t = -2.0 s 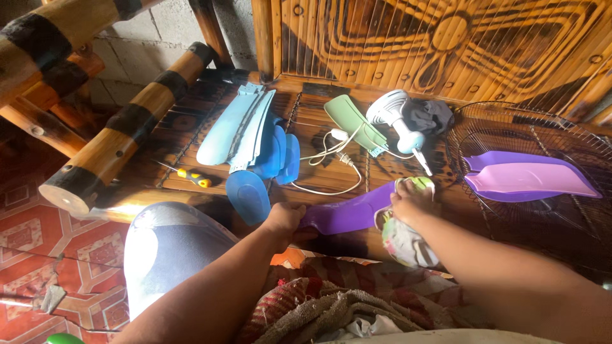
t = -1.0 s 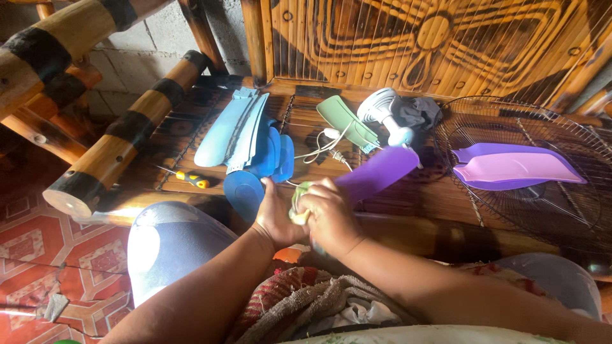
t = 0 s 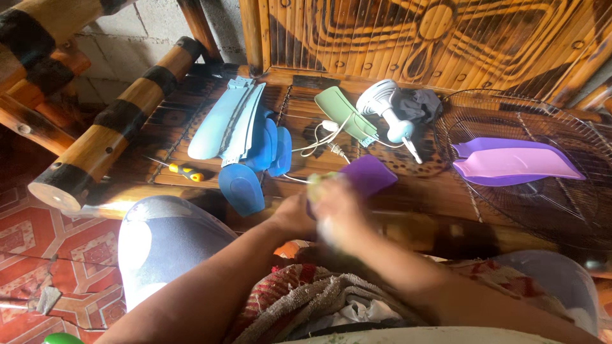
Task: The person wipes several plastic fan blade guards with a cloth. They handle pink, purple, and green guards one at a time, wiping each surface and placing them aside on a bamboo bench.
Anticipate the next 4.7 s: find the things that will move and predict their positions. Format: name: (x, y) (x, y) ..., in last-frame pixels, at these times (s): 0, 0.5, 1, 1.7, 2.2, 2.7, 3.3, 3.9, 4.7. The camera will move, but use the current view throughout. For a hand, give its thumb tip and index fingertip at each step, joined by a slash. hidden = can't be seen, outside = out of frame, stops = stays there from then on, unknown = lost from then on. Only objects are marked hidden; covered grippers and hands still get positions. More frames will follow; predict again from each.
purple fan blade: (361, 182) (333, 198) (331, 204) (384, 165) (526, 130) (526, 158) stops
floral wiping cloth: (327, 205) (376, 208) (370, 215) (423, 209) stops
green fan blade: (345, 115) (345, 115) (345, 115) (345, 115) (345, 115) (345, 115) (329, 112) (344, 43) (328, 155)
left hand: (328, 229)/(317, 197) (320, 246)/(306, 203) (318, 245)/(305, 208) (358, 240)/(343, 193) (330, 227)/(302, 186) (324, 223)/(300, 184) (322, 235)/(301, 186) (323, 230)/(302, 188) (307, 194)/(305, 199)
right hand: (322, 202)/(320, 179) (358, 178)/(362, 167) (352, 186)/(352, 168) (358, 220)/(351, 217) (495, 154)/(492, 150) (406, 136)/(404, 130) (357, 131)/(361, 127) (365, 86)/(367, 83) (357, 193)/(362, 201)

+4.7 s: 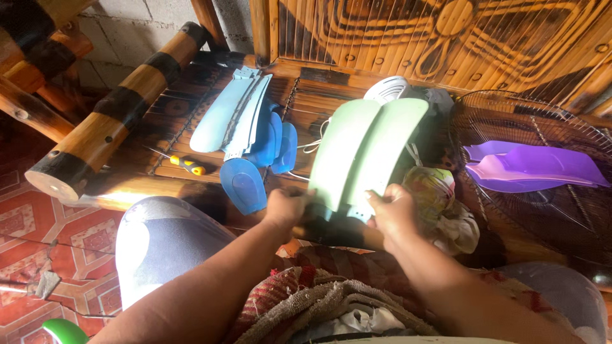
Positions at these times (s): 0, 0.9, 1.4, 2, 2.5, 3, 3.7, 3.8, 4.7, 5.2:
floral wiping cloth: (440, 210) (440, 210) (427, 213) (362, 232) (365, 230) (357, 236) (358, 223) (360, 236) (390, 229) (378, 233)
green fan blade: (340, 155) (322, 141) (354, 172) (371, 199) (337, 211) (331, 212) (374, 197) (371, 197) (358, 214) (341, 218)
green fan blade: (386, 155) (353, 195) (354, 161) stops
left hand: (314, 192)/(311, 196) (293, 168)/(292, 172) (310, 184)/(309, 179) (315, 212)/(315, 210) (317, 209)/(315, 209) (314, 210)/(314, 209) (318, 208)/(315, 211) (312, 207)/(316, 212) (337, 220)/(322, 214) (332, 222)/(320, 216)
right hand: (367, 193)/(371, 201) (355, 213)/(357, 213) (415, 194)/(428, 178) (353, 200)/(359, 180) (365, 209)/(370, 209) (337, 194)/(351, 178) (343, 214)/(340, 197) (336, 224)/(328, 200) (401, 194)/(408, 179) (370, 197)/(366, 196)

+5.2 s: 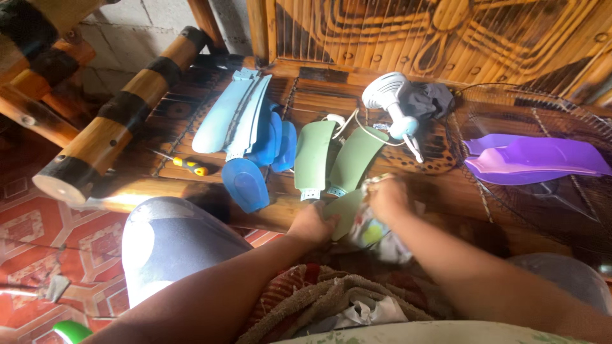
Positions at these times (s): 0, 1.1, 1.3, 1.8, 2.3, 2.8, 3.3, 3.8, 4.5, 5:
floral wiping cloth: (382, 227) (372, 231) (368, 239) (363, 246) (401, 219) (362, 237) (359, 236) (360, 234) (387, 232) (383, 223)
green fan blade: (346, 210) (371, 200) (375, 198) (381, 172) (363, 199) (354, 190) (365, 203) (362, 206) (353, 219) (363, 178)
left hand: (337, 218)/(325, 212) (333, 201)/(324, 203) (318, 185)/(332, 205) (356, 202)/(349, 192) (325, 234)/(316, 192) (348, 220)/(346, 208) (338, 236)/(334, 213) (335, 234)/(323, 219) (336, 236)/(323, 221) (337, 204)/(336, 196)
right hand: (374, 193)/(371, 192) (359, 220)/(355, 210) (341, 235)/(338, 236) (370, 224)/(361, 223) (429, 178)/(419, 171) (363, 219)/(344, 199) (360, 223)/(349, 213) (364, 219)/(342, 202) (375, 189)/(378, 186) (396, 190)/(392, 178)

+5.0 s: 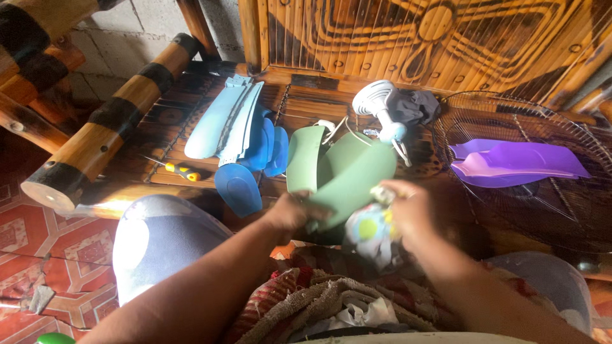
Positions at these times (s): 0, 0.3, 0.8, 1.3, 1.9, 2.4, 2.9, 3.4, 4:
floral wiping cloth: (373, 229) (372, 215) (357, 228) (356, 230) (350, 232) (340, 227) (330, 232) (318, 237) (311, 242)
green fan blade: (354, 185) (349, 168) (352, 161) (354, 161) (344, 149) (343, 135) (328, 134) (303, 128) (303, 126)
left hand: (328, 212)/(327, 204) (334, 193)/(347, 185) (332, 208)/(349, 186) (328, 207)/(343, 187) (326, 195)/(342, 172) (314, 153)/(342, 163) (307, 155)/(337, 159) (293, 152)/(319, 157) (293, 150)/(316, 150)
right hand: (385, 197)/(381, 185) (393, 166)/(391, 157) (342, 178)/(338, 174) (334, 178)/(333, 177) (330, 186)/(327, 184) (330, 181)/(319, 178) (322, 188)/(309, 182) (319, 199)/(319, 192) (320, 213)/(327, 166)

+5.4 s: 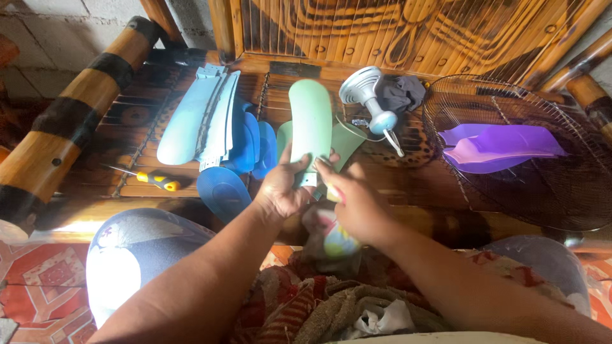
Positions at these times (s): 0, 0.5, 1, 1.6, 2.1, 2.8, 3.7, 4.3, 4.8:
floral wiping cloth: (333, 235) (343, 233) (358, 255) (367, 245) (373, 241) (382, 235) (382, 248) (378, 232) (379, 226)
green fan blade: (311, 126) (335, 138) (351, 202) (347, 201) (347, 201) (345, 206) (352, 200) (346, 197) (344, 197)
left hand: (306, 154)/(307, 135) (325, 166)/(323, 134) (334, 215)/(339, 214) (332, 213)/(339, 207) (332, 209)/(342, 209) (332, 211)/(340, 206) stops
right hand: (345, 200)/(318, 159) (355, 192)/(335, 154) (353, 218)/(361, 205) (365, 212)/(349, 188) (373, 206)/(374, 181) (363, 171)/(374, 167) (375, 192)/(384, 195) (373, 198)/(381, 183) (356, 173)/(371, 162)

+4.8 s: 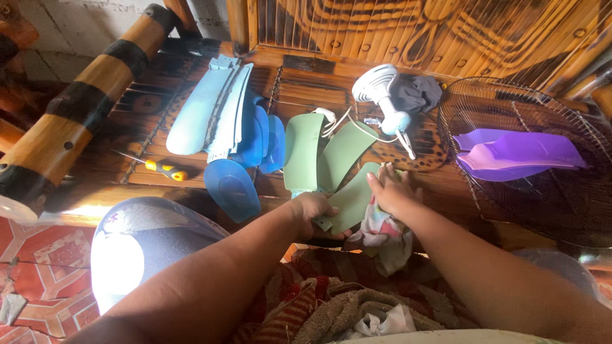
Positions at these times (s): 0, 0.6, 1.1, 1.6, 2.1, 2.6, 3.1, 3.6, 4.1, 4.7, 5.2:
floral wiping cloth: (386, 229) (384, 229) (374, 232) (365, 239) (420, 216) (410, 211) (391, 208) (388, 207) (423, 213) (363, 208) (374, 214)
green fan blade: (352, 198) (351, 198) (358, 194) (357, 193) (380, 188) (355, 199) (373, 193) (371, 191) (358, 198) (352, 165) (357, 172)
left hand: (337, 209)/(343, 208) (335, 208)/(341, 200) (334, 202)/(343, 198) (328, 203)/(338, 205) (338, 211)/(349, 192) (337, 234)/(333, 192) (340, 231)/(328, 193) (343, 234)/(320, 193) (339, 230)/(328, 187) (315, 158)/(348, 175) (321, 165)/(355, 180)
right hand: (367, 174)/(382, 163) (357, 182)/(374, 161) (376, 262)/(355, 206) (357, 263)/(335, 217) (461, 170)/(446, 166) (369, 199)/(375, 176) (354, 225)/(348, 217) (349, 219)/(341, 211) (387, 200)/(395, 177) (336, 191)/(337, 185) (340, 205)/(336, 193)

